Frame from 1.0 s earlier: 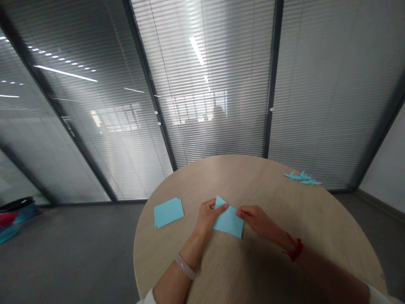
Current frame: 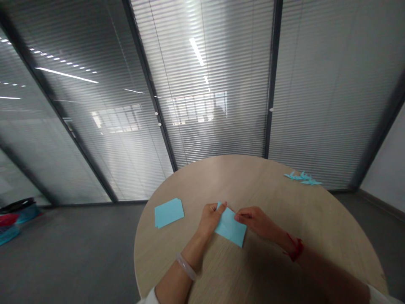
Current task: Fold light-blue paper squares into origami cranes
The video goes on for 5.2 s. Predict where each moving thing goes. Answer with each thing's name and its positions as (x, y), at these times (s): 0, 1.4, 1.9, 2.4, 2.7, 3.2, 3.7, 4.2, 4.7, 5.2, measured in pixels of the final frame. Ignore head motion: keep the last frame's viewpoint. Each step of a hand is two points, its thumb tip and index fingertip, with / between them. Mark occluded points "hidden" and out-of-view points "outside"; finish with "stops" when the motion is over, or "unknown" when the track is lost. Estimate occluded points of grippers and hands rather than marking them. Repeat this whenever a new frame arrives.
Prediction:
light-blue folded paper: (231, 225) (227, 219) (239, 211) (239, 227) (229, 209) (229, 206) (232, 209) (233, 210) stops
left hand: (228, 201)/(228, 217) (221, 196)/(215, 208) (225, 197)/(225, 210) (240, 220)/(235, 232) (230, 205)/(233, 210) (229, 203)/(234, 209) (234, 211)/(240, 212) (236, 210)/(242, 216) (237, 212)/(242, 220) (238, 214)/(241, 221)
right hand: (234, 216)/(246, 226) (238, 211)/(243, 221) (248, 197)/(249, 205) (239, 204)/(239, 213) (244, 207)/(234, 196) (236, 215)/(233, 215) (237, 212)/(240, 214) (237, 212)/(242, 213) (238, 211)/(242, 209) (238, 211)/(241, 208)

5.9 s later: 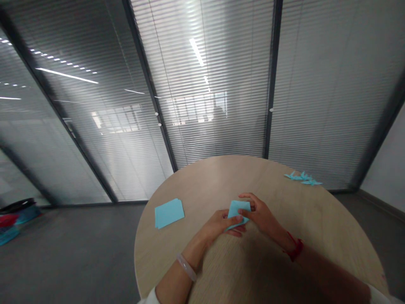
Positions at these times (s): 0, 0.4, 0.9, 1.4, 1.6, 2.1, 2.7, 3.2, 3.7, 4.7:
light-blue folded paper: (239, 213) (238, 205) (240, 203) (241, 203) (241, 203) (241, 203) (237, 205) (236, 209) stops
left hand: (243, 221)/(245, 219) (239, 215)/(234, 209) (231, 207)/(228, 198) (231, 210)/(229, 209) (229, 210)/(227, 208) (225, 203)/(222, 202) (231, 205)/(227, 205) (232, 204)/(222, 209) (233, 206)/(225, 209) (226, 199)/(229, 203)
right hand: (238, 211)/(238, 198) (240, 205)/(242, 196) (242, 202)/(243, 196) (243, 202)/(243, 195) (243, 202)/(243, 196) (243, 202)/(244, 195) (240, 207)/(241, 199) (237, 212)/(238, 206) (237, 213)/(237, 208) (237, 212)/(239, 212)

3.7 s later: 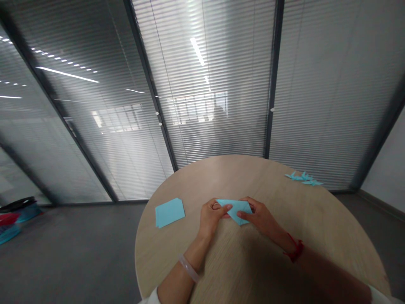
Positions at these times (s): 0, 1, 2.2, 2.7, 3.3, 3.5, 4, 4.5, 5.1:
left hand: (234, 206)/(225, 209) (226, 199)/(230, 202) (231, 202)/(232, 207) (229, 201)/(232, 208) (222, 198)/(223, 209) (225, 198)/(227, 205) (237, 208)/(237, 213) (238, 209)/(239, 214) (239, 212)/(239, 219)
right hand: (237, 213)/(237, 208) (237, 212)/(240, 211) (236, 213)/(239, 212) (236, 214)/(241, 212) (235, 216)/(240, 217) (236, 214)/(241, 215) (236, 217)/(240, 220) (236, 216)/(238, 220) (240, 207)/(243, 214)

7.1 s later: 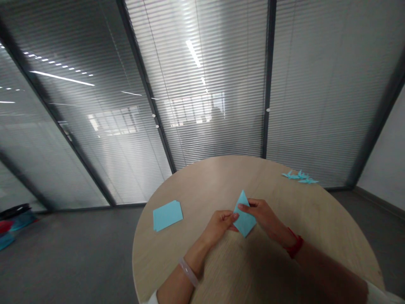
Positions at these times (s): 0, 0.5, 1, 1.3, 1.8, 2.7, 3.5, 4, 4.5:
light-blue folded paper: (244, 216) (244, 217) (245, 218) (246, 222) (245, 223) (244, 222) (243, 215) (238, 215) (235, 217)
left hand: (239, 214)/(243, 224) (240, 214)/(241, 224) (240, 215)/(240, 226) (242, 218)/(239, 230) (241, 218)/(236, 230) (242, 216)/(236, 229) (243, 224)/(238, 199) (233, 211)/(236, 202) (232, 209)/(235, 205)
right hand: (238, 206)/(242, 212) (238, 206)/(242, 212) (236, 209)/(242, 214) (240, 204)/(246, 211) (245, 198)/(244, 205) (246, 196)/(243, 203) (249, 192)/(244, 199) (247, 193)/(242, 200) (234, 209)/(240, 207)

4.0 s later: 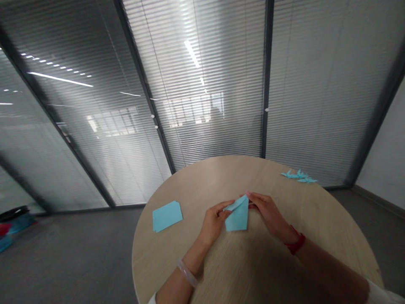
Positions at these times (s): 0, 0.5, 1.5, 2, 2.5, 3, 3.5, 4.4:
light-blue folded paper: (238, 215) (235, 217) (229, 214) (232, 216) (229, 217) (228, 216) (226, 217) (230, 223)
left hand: (232, 211)/(236, 202) (231, 209)/(235, 205) (224, 201)/(225, 208) (225, 201)/(231, 205) (222, 200)/(227, 203) (220, 200)/(224, 201) (223, 201)/(227, 203) (231, 205)/(233, 208)
right hand: (247, 193)/(241, 200) (234, 209)/(240, 207) (237, 205)/(233, 201) (238, 204)/(233, 200) (239, 209)/(230, 207) (238, 213)/(228, 212) (236, 219)/(227, 213) (231, 217)/(237, 227)

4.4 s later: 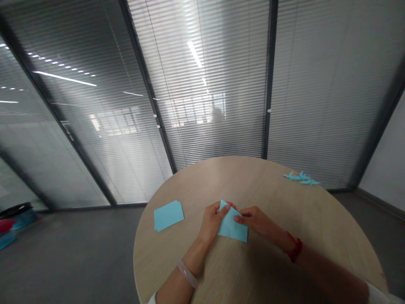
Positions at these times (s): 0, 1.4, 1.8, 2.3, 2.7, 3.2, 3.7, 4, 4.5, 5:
left hand: (233, 206)/(235, 208) (229, 202)/(232, 208) (228, 202)/(231, 207) (223, 202)/(229, 209) (226, 202)/(231, 211) (235, 209)/(231, 217) (236, 211)/(232, 219) (236, 209)/(233, 216) (227, 202)/(226, 207) (231, 205)/(227, 212)
right hand: (233, 218)/(239, 228) (232, 220)/(241, 229) (232, 221)/(243, 230) (231, 224)/(245, 231) (234, 224)/(249, 228) (234, 219)/(245, 228) (234, 215)/(247, 225) (235, 215)/(248, 223) (237, 214)/(246, 226) (235, 212)/(238, 220)

